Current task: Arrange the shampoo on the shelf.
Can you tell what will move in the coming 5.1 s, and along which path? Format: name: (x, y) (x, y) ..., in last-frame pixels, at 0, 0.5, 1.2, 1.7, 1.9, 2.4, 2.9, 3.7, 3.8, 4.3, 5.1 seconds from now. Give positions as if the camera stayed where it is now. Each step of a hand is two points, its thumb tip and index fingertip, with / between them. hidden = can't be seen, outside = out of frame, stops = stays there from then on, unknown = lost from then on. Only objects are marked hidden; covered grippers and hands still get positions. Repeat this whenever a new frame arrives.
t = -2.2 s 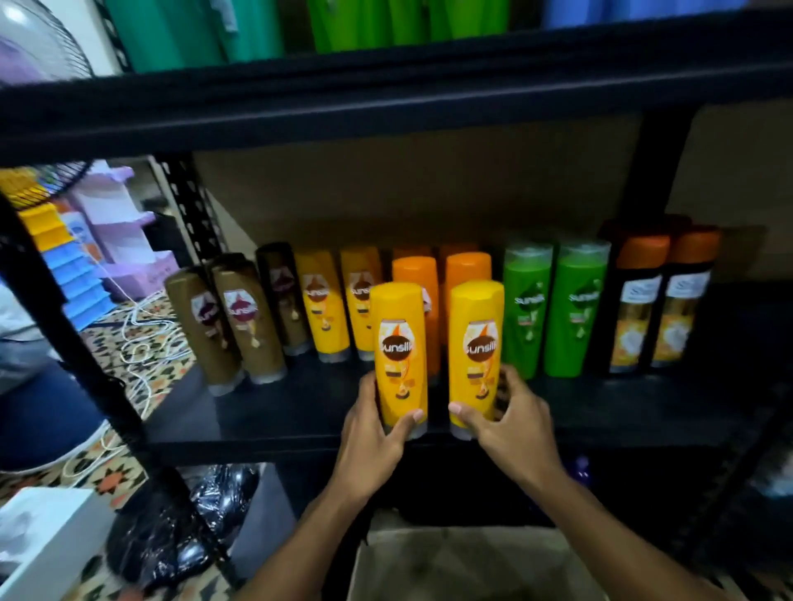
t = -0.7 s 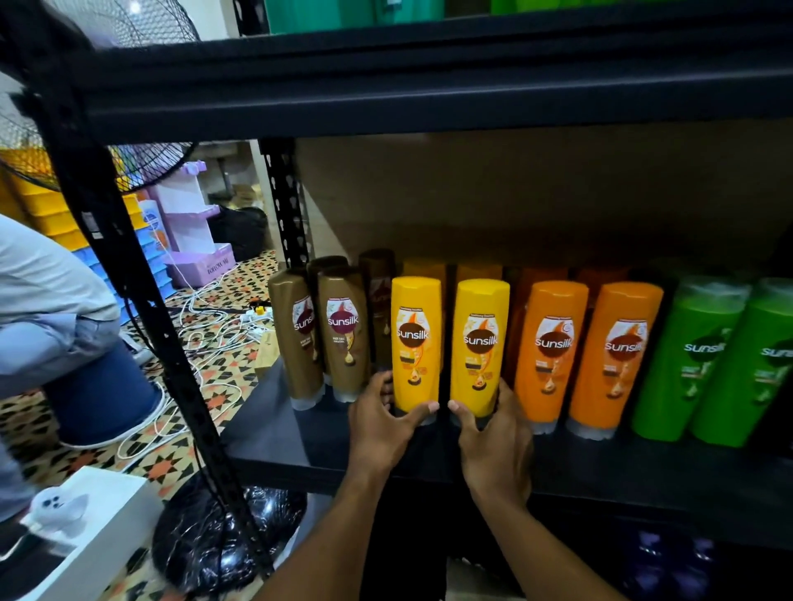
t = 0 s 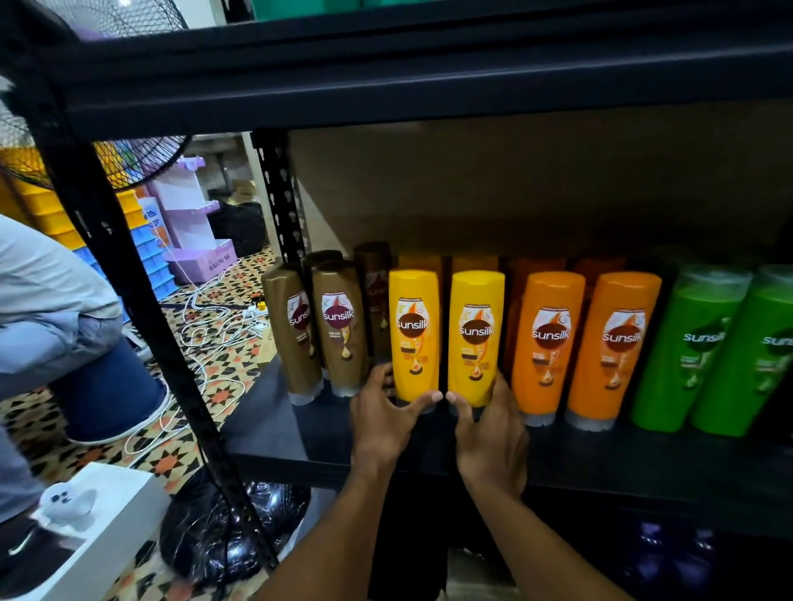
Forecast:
brown Sunsilk bottle: (292, 335) (292, 335) (292, 335) (292, 335) (292, 335) (292, 335) (293, 335) (368, 379) (420, 380) (521, 379) (525, 387)
brown Sunsilk bottle: (339, 328) (339, 328) (339, 328) (339, 328) (339, 328) (339, 328) (341, 328) (434, 386) (494, 385) (605, 384) (573, 416)
left hand: (438, 394)/(404, 366) (435, 394)/(403, 371) (432, 393)/(403, 366) (434, 393)/(406, 367) (434, 393)/(407, 367) (406, 423)/(371, 381) (319, 391)/(278, 353) (392, 456)/(371, 412) (440, 462)/(418, 409) (538, 460)/(502, 397) (331, 409)/(310, 375)
right hand: (455, 387)/(493, 367) (453, 392)/(495, 367) (455, 393)/(499, 369) (458, 392)/(501, 369) (462, 397)/(504, 374) (469, 450)/(504, 404) (320, 395)/(373, 350) (407, 465)/(455, 414) (461, 466)/(505, 412) (563, 461)/(606, 424) (348, 432)/(356, 371)

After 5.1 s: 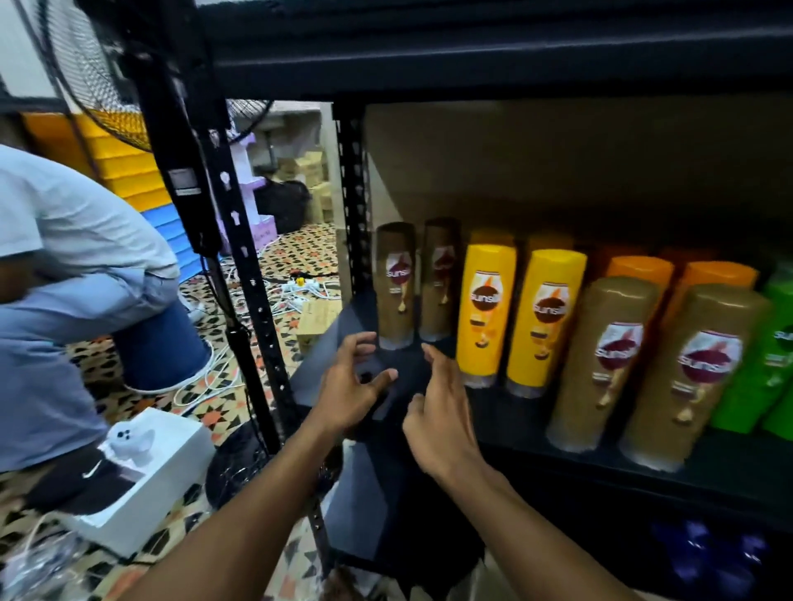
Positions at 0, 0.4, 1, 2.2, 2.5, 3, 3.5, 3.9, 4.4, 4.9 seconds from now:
brown Sunsilk bottle: (396, 285) (396, 285) (354, 286) (357, 284) (358, 283) (357, 283) (368, 280) (378, 274) stops
left hand: (395, 373)/(375, 340) (402, 326)/(376, 302) (369, 329)/(354, 310) (372, 329)/(356, 306) (372, 329)/(357, 308) (380, 333)/(350, 303) (375, 326)/(364, 300) (405, 316)/(373, 300) (401, 322)/(379, 299) (402, 328)/(382, 305)
right hand: (415, 394)/(426, 338) (411, 369)/(451, 323) (412, 318)/(461, 301) (405, 320)/(449, 310) (406, 321)/(456, 310) (404, 328)/(461, 317) (408, 335)/(456, 320) (413, 336)/(455, 321) stops

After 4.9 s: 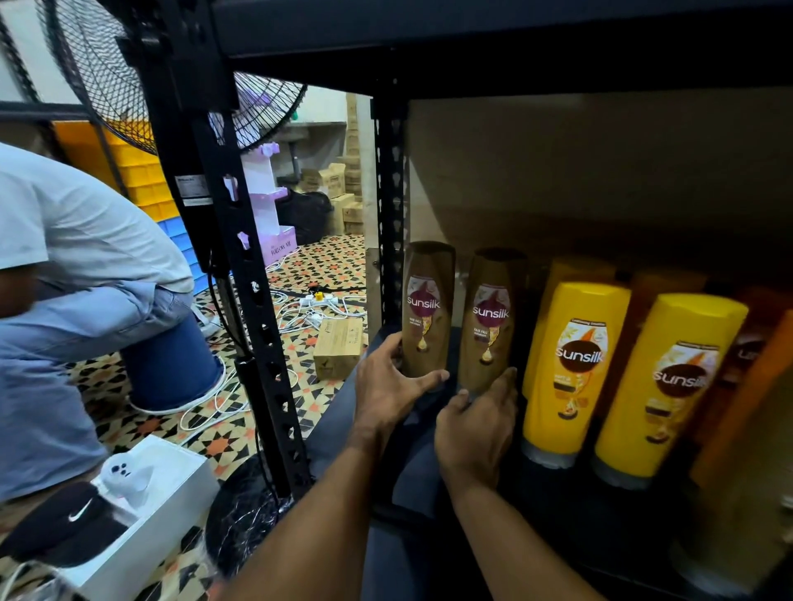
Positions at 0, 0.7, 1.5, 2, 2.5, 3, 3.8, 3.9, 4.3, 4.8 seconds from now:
brown Sunsilk bottle: (750, 489) (750, 489) (750, 489) (764, 470) (738, 459) (552, 442) (398, 354) stops
brown Sunsilk bottle: hidden hidden outside outside outside (696, 481) (481, 356) stops
brown Sunsilk bottle: (428, 312) (427, 314) (439, 264) stops
brown Sunsilk bottle: (491, 322) (489, 323) (500, 259) stops
left hand: (449, 377)/(423, 346) (451, 379)/(421, 343) (536, 530)/(518, 472) outside/(700, 471) outside/(709, 480) (603, 557)/(541, 469) (428, 437)/(399, 400) stops
right hand: (465, 394)/(518, 372) (458, 400)/(519, 370) (685, 600)/(676, 514) outside outside (645, 583)/(676, 507) (451, 415)/(491, 394) (452, 413)/(496, 391) (454, 409)/(504, 384) (456, 408)/(514, 385)

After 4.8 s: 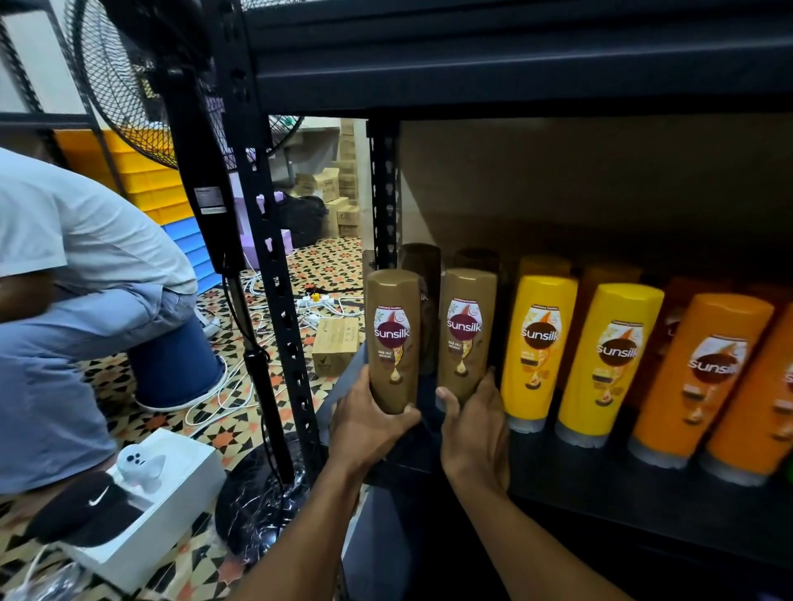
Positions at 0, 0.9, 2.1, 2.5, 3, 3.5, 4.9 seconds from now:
brown Sunsilk bottle: (394, 342) (397, 334) (409, 329) (409, 328) (409, 327) (408, 328) (432, 306)
brown Sunsilk bottle: (466, 338) (464, 337) (464, 335) (465, 335) (466, 335) (466, 335) (482, 310)
left hand: (418, 409)/(393, 378) (429, 385)/(382, 357) (433, 367)/(386, 346) stops
right hand: (442, 384)/(491, 365) (453, 398)/(497, 368) (444, 389)/(498, 363) stops

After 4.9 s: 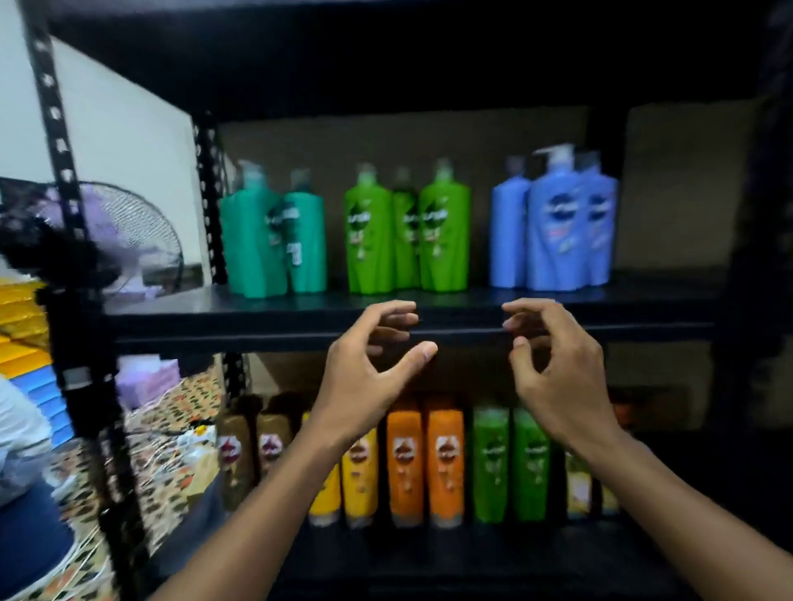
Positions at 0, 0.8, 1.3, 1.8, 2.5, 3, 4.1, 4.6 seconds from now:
blue Sunsilk pump bottle: (558, 227) (558, 227) (527, 230) (430, 234) (423, 237) stops
blue Sunsilk pump bottle: (509, 229) (509, 229) (509, 229) (509, 229) (507, 233) (511, 232) (531, 230) (531, 231)
left hand: (431, 348)/(415, 308) (601, 250)/(529, 217) (568, 259)/(500, 243) (475, 259)/(402, 234) (529, 241)/(492, 224) (539, 259)/(487, 239) (557, 273)/(516, 253) (547, 277)/(509, 251)
right hand: (520, 344)/(508, 309) (584, 260)/(623, 238) (586, 278)/(626, 234) (582, 278)/(627, 236) (556, 255)/(594, 231) (563, 257)/(581, 243) (567, 262)/(587, 246) (568, 263)/(592, 247)

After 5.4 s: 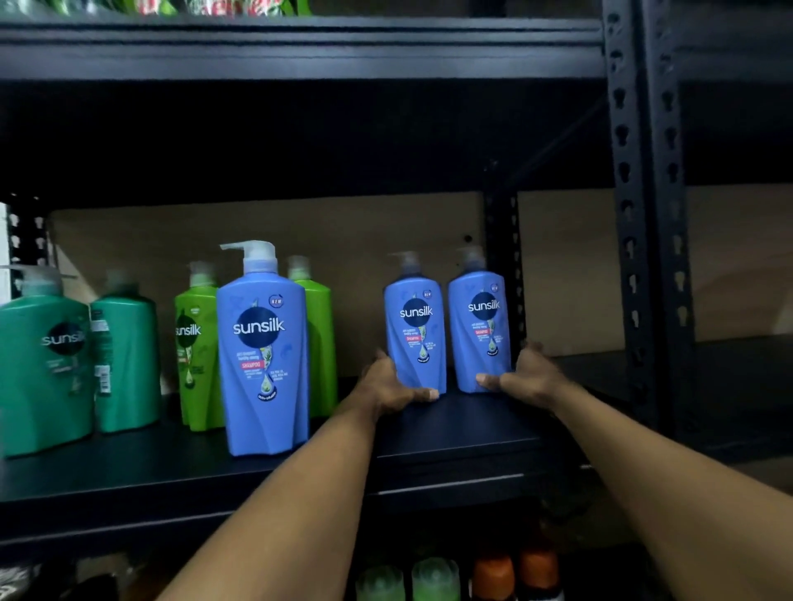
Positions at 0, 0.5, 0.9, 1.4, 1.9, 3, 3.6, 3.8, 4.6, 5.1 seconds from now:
blue Sunsilk pump bottle: (263, 358) (263, 358) (265, 354) (441, 335) (460, 331) (463, 332) (470, 333) stops
blue Sunsilk pump bottle: (480, 327) (502, 330) (502, 330) (502, 330) (502, 330) (502, 330) hidden hidden hidden hidden
green Sunsilk pump bottle: (198, 354) (198, 354) (198, 354) (198, 354) (198, 354) (198, 354) (198, 354) (203, 352) (93, 369) (94, 375)
left hand: (444, 396)/(402, 364) (372, 378)/(362, 337) (296, 406)/(225, 348) (480, 381)/(413, 339) (500, 376)/(435, 343) (481, 396)/(431, 360) (240, 375)/(180, 322) (247, 388)/(175, 334) (125, 428)/(40, 365) (260, 346)/(209, 299)
right hand: (470, 383)/(511, 356) (498, 411)/(495, 402) (498, 413)/(494, 405) (512, 410)/(522, 413) (513, 412)/(517, 426) (513, 414)/(509, 409) (292, 398)/(347, 355) (272, 401)/(344, 350) (273, 412)/(341, 355) (275, 392)/(333, 354)

